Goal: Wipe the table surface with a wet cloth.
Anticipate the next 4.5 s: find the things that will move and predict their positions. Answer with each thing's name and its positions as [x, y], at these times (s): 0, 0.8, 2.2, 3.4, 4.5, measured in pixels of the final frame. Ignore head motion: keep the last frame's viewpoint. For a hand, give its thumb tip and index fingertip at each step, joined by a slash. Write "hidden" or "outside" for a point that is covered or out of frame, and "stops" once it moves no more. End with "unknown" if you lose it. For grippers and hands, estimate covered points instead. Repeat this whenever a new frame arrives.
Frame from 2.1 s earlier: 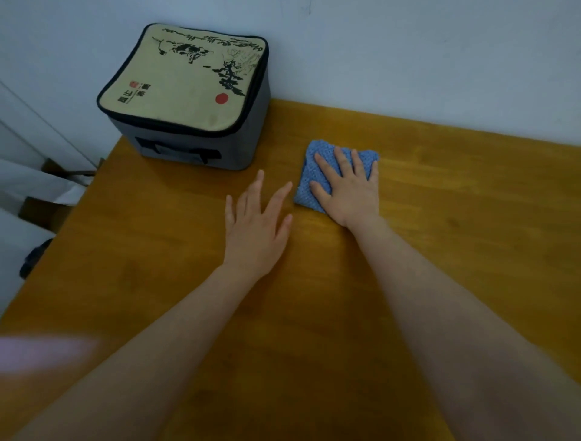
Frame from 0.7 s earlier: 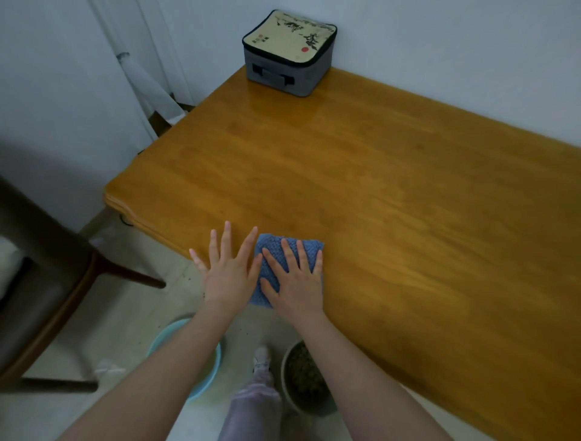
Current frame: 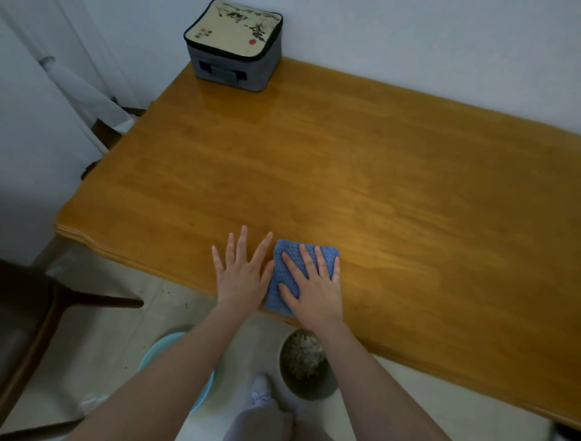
blue cloth: [302, 277] [343, 189] [382, 98] [363, 211] [390, 319]
left hand: [272, 258]/[267, 230] [308, 182]/[296, 160] [359, 119]/[353, 101] [337, 198]/[321, 178] [367, 297]/[344, 269]
right hand: [281, 282]/[288, 253] [327, 189]/[331, 169] [371, 99]/[373, 85] [349, 217]/[344, 194] [375, 333]/[364, 301]

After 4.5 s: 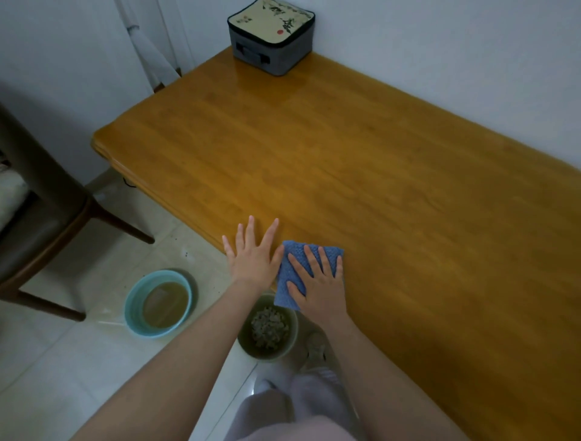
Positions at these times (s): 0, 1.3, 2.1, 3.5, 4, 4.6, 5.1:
blue cloth: [309, 275] [396, 151] [421, 118] [401, 199] [370, 262] [362, 311] [386, 330]
left hand: [283, 241]/[274, 216] [376, 145]/[373, 127] [384, 132]/[382, 116] [354, 211]/[345, 189] [334, 268]/[319, 241] [340, 303]/[322, 275] [373, 304]/[349, 280]
right hand: [290, 281]/[293, 256] [382, 150]/[387, 134] [408, 116]/[414, 104] [385, 199]/[389, 181] [355, 268]/[355, 243] [345, 322]/[342, 291] [375, 350]/[360, 316]

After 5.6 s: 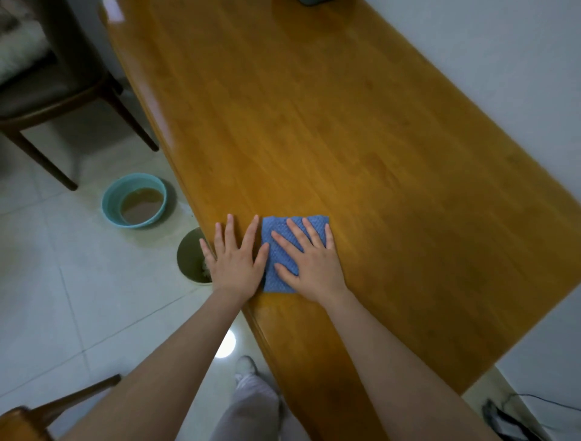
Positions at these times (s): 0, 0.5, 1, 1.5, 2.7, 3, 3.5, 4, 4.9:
blue cloth: [294, 254] [342, 228] [387, 201] [437, 177] [516, 167] [525, 182] [486, 213] [426, 257] [303, 318]
left hand: [266, 241]/[254, 215] [298, 238]/[280, 215] [350, 228]/[335, 201] [412, 207]/[398, 181] [492, 190]/[475, 167] [512, 208]/[480, 187] [475, 239]/[440, 217] [404, 298]/[365, 272] [282, 378]/[249, 347]
right hand: [278, 261]/[277, 231] [327, 238]/[322, 211] [374, 210]/[366, 185] [427, 183]/[416, 162] [510, 173]/[498, 153] [519, 189]/[506, 169] [479, 226]/[465, 203] [417, 272]/[403, 245] [288, 337]/[275, 304]

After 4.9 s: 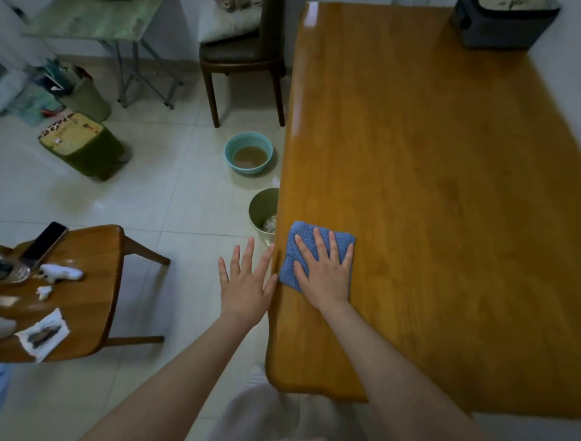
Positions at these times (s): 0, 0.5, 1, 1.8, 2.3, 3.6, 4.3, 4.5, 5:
blue cloth: [315, 257] [299, 287] [309, 328] [460, 324] [560, 330] outside [391, 359] [359, 352] [294, 339]
left hand: [276, 272]/[268, 242] [266, 291]/[257, 261] [290, 306]/[282, 274] [408, 326]/[395, 292] [492, 313]/[490, 278] [490, 348]/[483, 311] [325, 337]/[310, 304] [297, 330]/[281, 298] [236, 299]/[231, 267]
right hand: [297, 260]/[301, 237] [276, 290]/[281, 263] [279, 335]/[287, 301] [443, 331]/[442, 299] [540, 333]/[541, 304] [572, 381]/[561, 353] [370, 370]/[375, 334] [336, 366]/[344, 330] [262, 344]/[284, 312]

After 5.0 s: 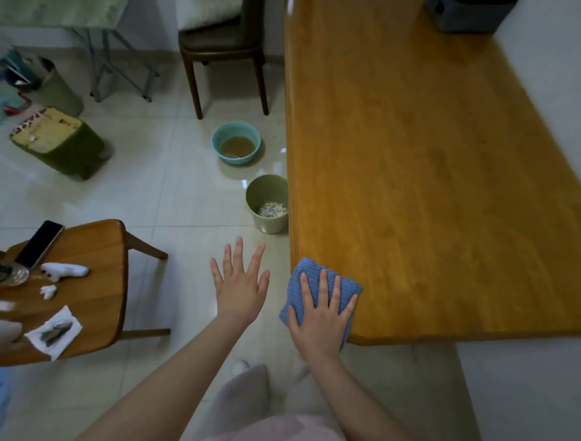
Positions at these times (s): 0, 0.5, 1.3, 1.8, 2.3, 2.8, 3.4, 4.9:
blue cloth: [320, 299] [307, 239] [243, 98] [216, 75] [233, 106] [236, 141] [239, 147] [236, 142]
left hand: [265, 267]/[258, 239] [240, 219]/[235, 197] [193, 93]/[194, 87] [188, 70]/[192, 67] [223, 98]/[227, 96] [233, 138]/[232, 131] [235, 146]/[232, 146] [236, 139]/[238, 144]
right hand: [291, 306]/[307, 277] [282, 259]/[289, 221] [242, 112]/[244, 96] [216, 77]/[222, 70] [230, 110]/[236, 103] [235, 147]/[242, 142] [240, 151]/[244, 154] [242, 137]/[238, 142]

